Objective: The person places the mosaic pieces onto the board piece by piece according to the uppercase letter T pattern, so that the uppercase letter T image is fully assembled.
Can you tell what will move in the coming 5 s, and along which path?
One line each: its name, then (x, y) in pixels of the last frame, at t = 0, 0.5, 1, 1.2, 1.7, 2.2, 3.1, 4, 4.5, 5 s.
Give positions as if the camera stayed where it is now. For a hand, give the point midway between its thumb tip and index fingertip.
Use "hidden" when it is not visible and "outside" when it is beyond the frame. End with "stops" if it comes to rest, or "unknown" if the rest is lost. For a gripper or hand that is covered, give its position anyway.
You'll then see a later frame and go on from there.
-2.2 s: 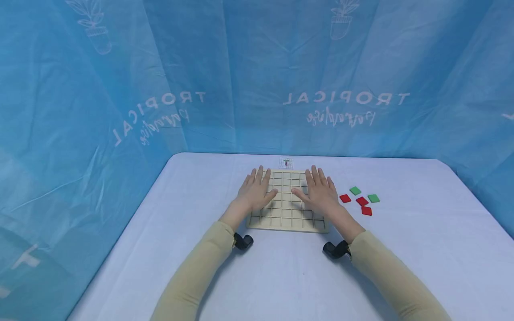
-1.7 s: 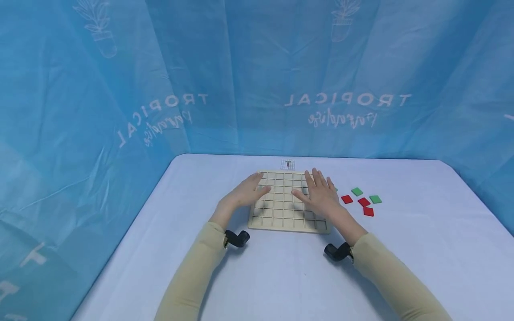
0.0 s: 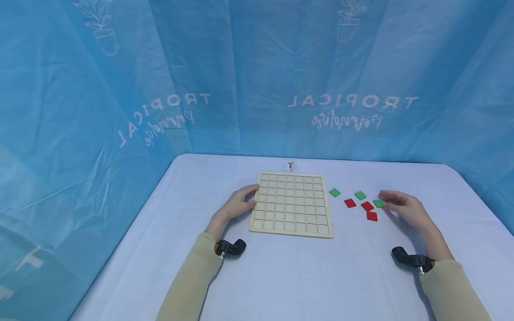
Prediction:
green square tile: (379, 203) (379, 203) (382, 190) (377, 183) (337, 168) (300, 166) (280, 181) stops
right hand: (374, 196) (373, 200) (377, 187) (371, 180) (333, 166) (295, 165) (275, 179) (274, 171) (306, 161) (352, 173)

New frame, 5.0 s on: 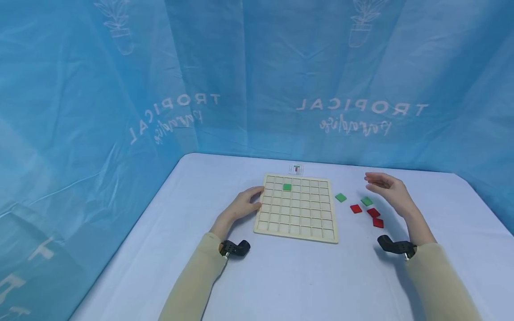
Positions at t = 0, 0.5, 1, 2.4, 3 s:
green square tile: (366, 202) (366, 202) (366, 202) (351, 174) (309, 175)
right hand: (359, 178) (363, 194) (361, 197) (347, 170) (308, 172)

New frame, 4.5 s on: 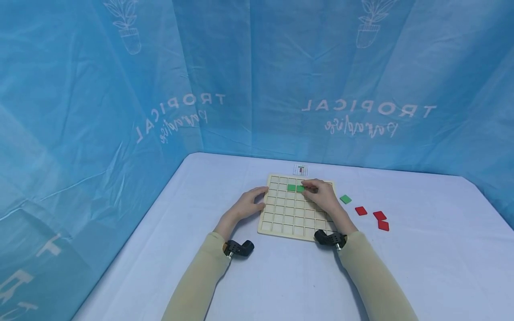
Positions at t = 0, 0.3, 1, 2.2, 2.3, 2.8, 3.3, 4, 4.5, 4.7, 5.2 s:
green square tile: (345, 199) (345, 199) (345, 199) (345, 199) (345, 199) (345, 199) (351, 184) (317, 175) (310, 186) stops
right hand: (296, 187) (296, 186) (296, 184) (341, 184) (340, 188) (340, 196) (346, 182) (315, 174) (306, 184) stops

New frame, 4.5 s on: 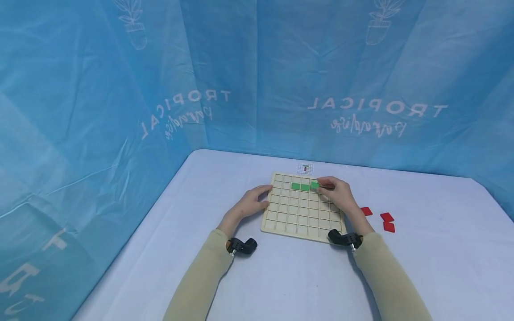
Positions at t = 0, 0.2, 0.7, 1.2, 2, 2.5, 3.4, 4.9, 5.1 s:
red square tile: (366, 211) (366, 211) (366, 211) (366, 211) (366, 211) (366, 211) (365, 211) (319, 177) (312, 179)
right hand: (311, 183) (310, 185) (310, 187) (312, 179) (364, 183) (370, 200) (361, 208) (317, 173) (310, 176)

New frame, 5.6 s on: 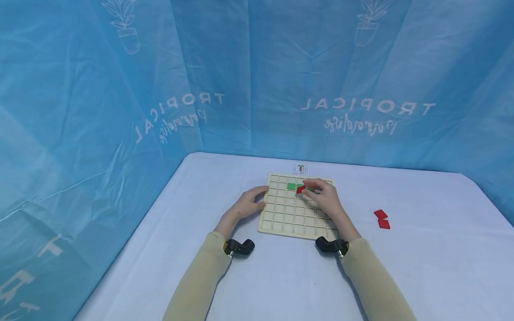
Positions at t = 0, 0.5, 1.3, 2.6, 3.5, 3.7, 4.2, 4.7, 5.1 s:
red square tile: (381, 214) (381, 214) (381, 214) (381, 214) (380, 211) (381, 209) (377, 184) (323, 180) (303, 183)
right hand: (297, 185) (296, 191) (313, 169) (374, 205) (375, 208) (377, 205) (373, 183) (320, 179) (299, 181)

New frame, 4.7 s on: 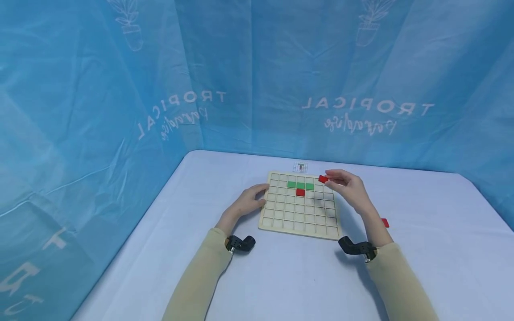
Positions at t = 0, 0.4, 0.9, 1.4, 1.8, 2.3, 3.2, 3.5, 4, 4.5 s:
red square tile: (323, 178) (304, 181) (301, 194) (301, 199) stops
red square tile: (385, 222) (385, 222) (385, 222) (385, 222) (385, 222) (385, 222) (385, 222) (385, 222) (383, 222) (388, 209)
right hand: (321, 177) (300, 179) (296, 192) (295, 197) (294, 197) (298, 183) (378, 196) (380, 208) (377, 219) (382, 206)

